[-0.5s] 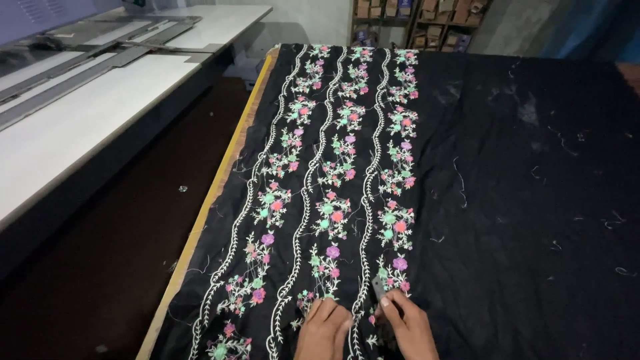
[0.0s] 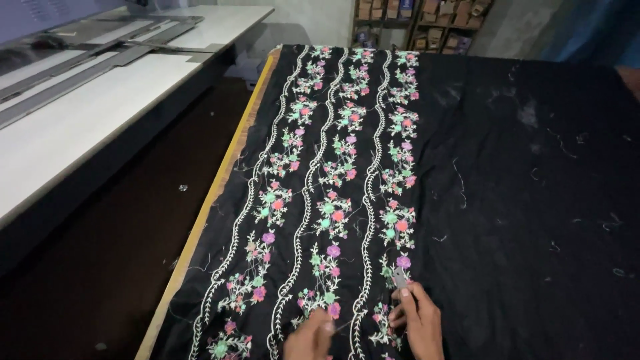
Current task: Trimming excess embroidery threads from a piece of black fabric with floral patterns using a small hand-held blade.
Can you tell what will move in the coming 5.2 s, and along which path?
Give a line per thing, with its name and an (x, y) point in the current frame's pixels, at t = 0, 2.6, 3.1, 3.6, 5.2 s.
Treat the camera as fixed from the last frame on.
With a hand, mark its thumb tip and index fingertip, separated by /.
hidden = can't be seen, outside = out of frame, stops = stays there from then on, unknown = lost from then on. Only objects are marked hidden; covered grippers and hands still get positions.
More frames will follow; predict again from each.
small metal blade: (400, 279) hidden hidden outside (385, 341)
left hand: (333, 323)/(334, 328) outside (133, 305)/(115, 275) outside unknown

